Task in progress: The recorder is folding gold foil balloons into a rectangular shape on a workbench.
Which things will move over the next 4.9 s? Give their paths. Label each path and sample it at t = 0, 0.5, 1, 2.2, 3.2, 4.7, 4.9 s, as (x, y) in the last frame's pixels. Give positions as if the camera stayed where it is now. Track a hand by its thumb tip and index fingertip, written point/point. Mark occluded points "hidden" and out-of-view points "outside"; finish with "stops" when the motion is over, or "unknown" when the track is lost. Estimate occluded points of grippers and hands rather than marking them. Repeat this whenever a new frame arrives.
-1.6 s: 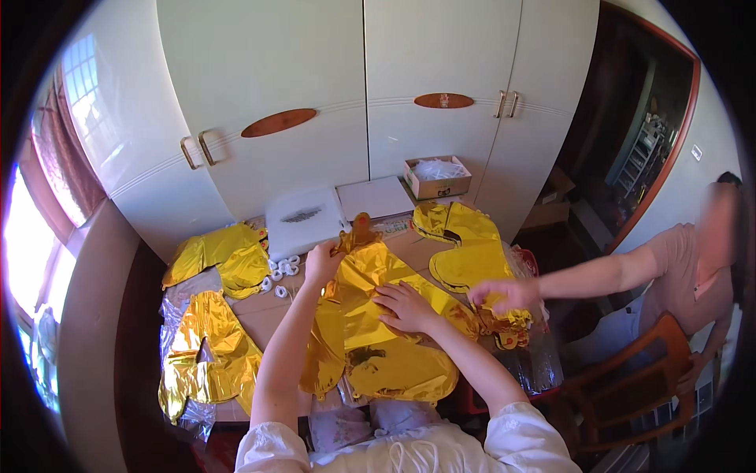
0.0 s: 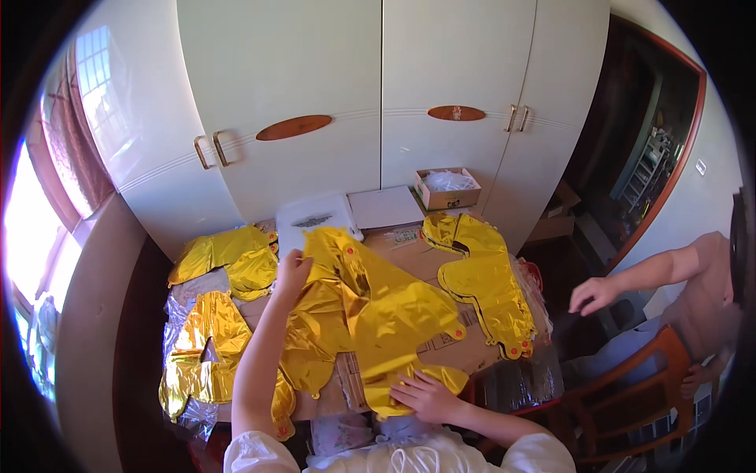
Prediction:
gold foil letter A balloon: (317, 325) (360, 344) (379, 348) (376, 328) (334, 316) stops
gold foil letter T balloon: (396, 319) (478, 305) (497, 301) (506, 277) (400, 312) (405, 322) (403, 323)
left hand: (309, 260)/(304, 260) (366, 414)/(365, 400) (377, 358)/(374, 329) (428, 315)/(421, 290) (360, 314)/(341, 292) (367, 414)/(369, 390) (368, 422)/(366, 400)
right hand: (406, 405)/(397, 388) (540, 322)/(532, 304) (546, 303)/(535, 295) (553, 259)/(540, 250) (379, 368)/(364, 351) (406, 399)/(401, 392) (404, 399)/(400, 388)

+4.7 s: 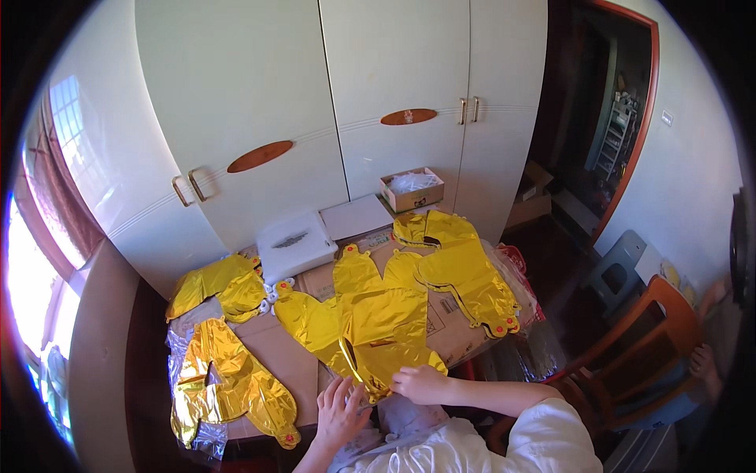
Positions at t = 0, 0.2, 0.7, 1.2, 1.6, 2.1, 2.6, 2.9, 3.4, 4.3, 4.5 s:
gold foil letter A balloon: (325, 325) (325, 325) (321, 332) (323, 329) (323, 334) (340, 406) (279, 364) (322, 342) (303, 345) stops
gold foil letter T balloon: (387, 319) (386, 320) (379, 324) (383, 321) (385, 328) (374, 375) (332, 353) (359, 331) (362, 320) (371, 323) (372, 322)
left hand: (367, 412)/(364, 388) (369, 420)/(362, 398) (347, 383)/(336, 369) (363, 363)/(349, 351) (358, 371)/(351, 352) (315, 382)/(348, 374) (288, 303)/(327, 285) (352, 280)/(368, 259) (361, 328)/(345, 303) (351, 328)/(323, 309) (353, 335)/(330, 312)
right hand: (403, 392)/(397, 387) (400, 393)/(395, 383) (403, 373)/(392, 355) (408, 374)/(395, 353) (405, 386)/(392, 366) (371, 366)/(337, 329) (348, 307)/(342, 301) (389, 302)/(391, 299) (398, 313)/(397, 291) (374, 296)/(373, 291) (371, 290)/(370, 288)

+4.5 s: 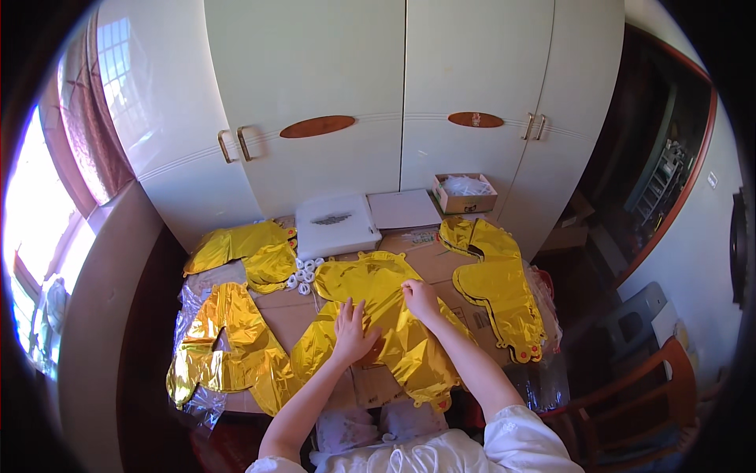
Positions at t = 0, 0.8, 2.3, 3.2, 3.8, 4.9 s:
gold foil letter T balloon: (399, 319) (456, 316) (409, 283) (390, 307) (388, 313) (350, 298)
left hand: (379, 329)/(361, 301) (378, 340)/(358, 313) (360, 273)/(351, 270) (356, 271)/(344, 268) (354, 272)/(343, 269) (282, 285)/(283, 278)
right hand: (406, 287)/(405, 284) (447, 252)/(443, 240) (412, 342)/(412, 336) (422, 342)/(437, 314) (424, 348)/(439, 321) (391, 342)/(394, 318)

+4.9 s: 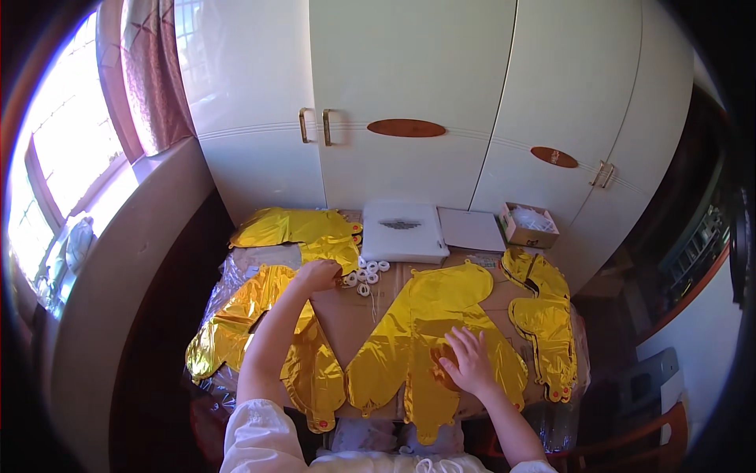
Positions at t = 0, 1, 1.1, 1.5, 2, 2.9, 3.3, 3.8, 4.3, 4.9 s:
gold foil letter T balloon: (310, 231) (315, 237) (313, 237) (313, 236) (318, 238) (318, 242) (322, 240) (315, 239) (311, 218) (237, 152)
left hand: (334, 279)/(336, 272) (326, 258)/(320, 263) (323, 255)/(319, 260) (320, 255)/(316, 258) (308, 255)/(308, 250) (318, 261)/(314, 263) (320, 260)/(316, 263) (321, 260)/(318, 263) (297, 211)/(297, 212) (188, 130)/(190, 128)
right hand: (441, 360)/(448, 336) (349, 260)/(350, 260) (348, 263)/(351, 263) (340, 250)/(344, 243) (353, 251)/(347, 251) (383, 247)/(380, 246) (439, 272)/(428, 268) (336, 267)/(336, 261) (316, 260)/(321, 245) (312, 268)/(317, 249)

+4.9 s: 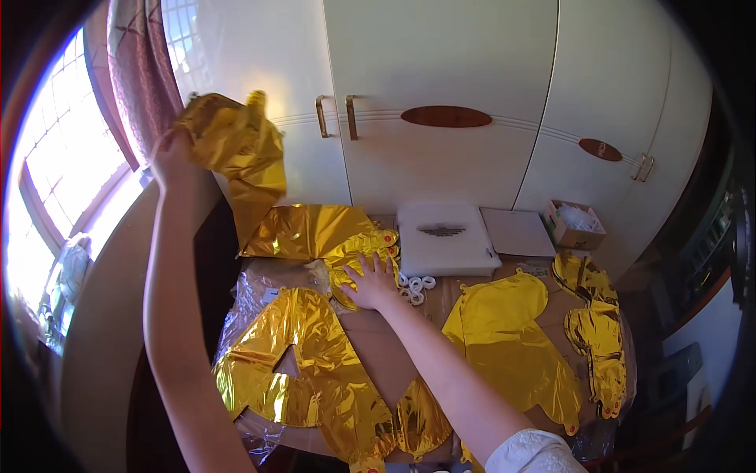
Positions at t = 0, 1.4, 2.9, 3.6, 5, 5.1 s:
gold foil letter T balloon: (242, 154) (480, 322) (534, 354) (497, 342) (490, 349) (497, 356)
left hand: (179, 133)/(182, 130) (483, 233)/(476, 214) (505, 426)/(494, 396) (474, 401)/(465, 379) (471, 403)/(461, 382) (473, 406)/(462, 385)
right hand: (342, 287)/(346, 264) (494, 297)/(488, 274) (558, 283)/(551, 276) (530, 288)/(538, 281) (518, 314)/(527, 293) (492, 346)/(490, 331)

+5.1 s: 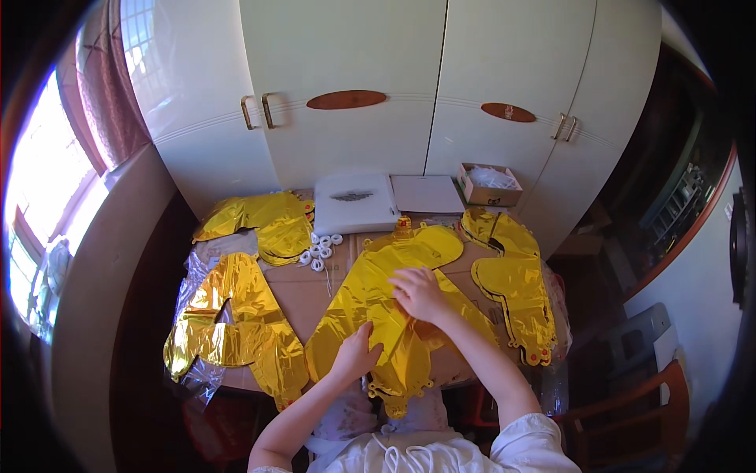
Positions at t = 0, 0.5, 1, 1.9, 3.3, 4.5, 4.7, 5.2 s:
gold foil letter A balloon: (343, 322) (343, 322) (343, 322) (343, 322) (343, 322) (343, 322) (353, 321) (388, 304)
left hand: (382, 345)/(372, 326) (321, 360)/(297, 349) (326, 347)/(313, 350) (369, 385)/(359, 360) (369, 395)/(365, 378) (315, 366)/(297, 359) (316, 363)/(302, 364) (401, 355)/(390, 351)
right hand: (398, 291)/(396, 278) (393, 304)/(388, 293) (392, 305)/(389, 291) (392, 313)/(387, 291) stops

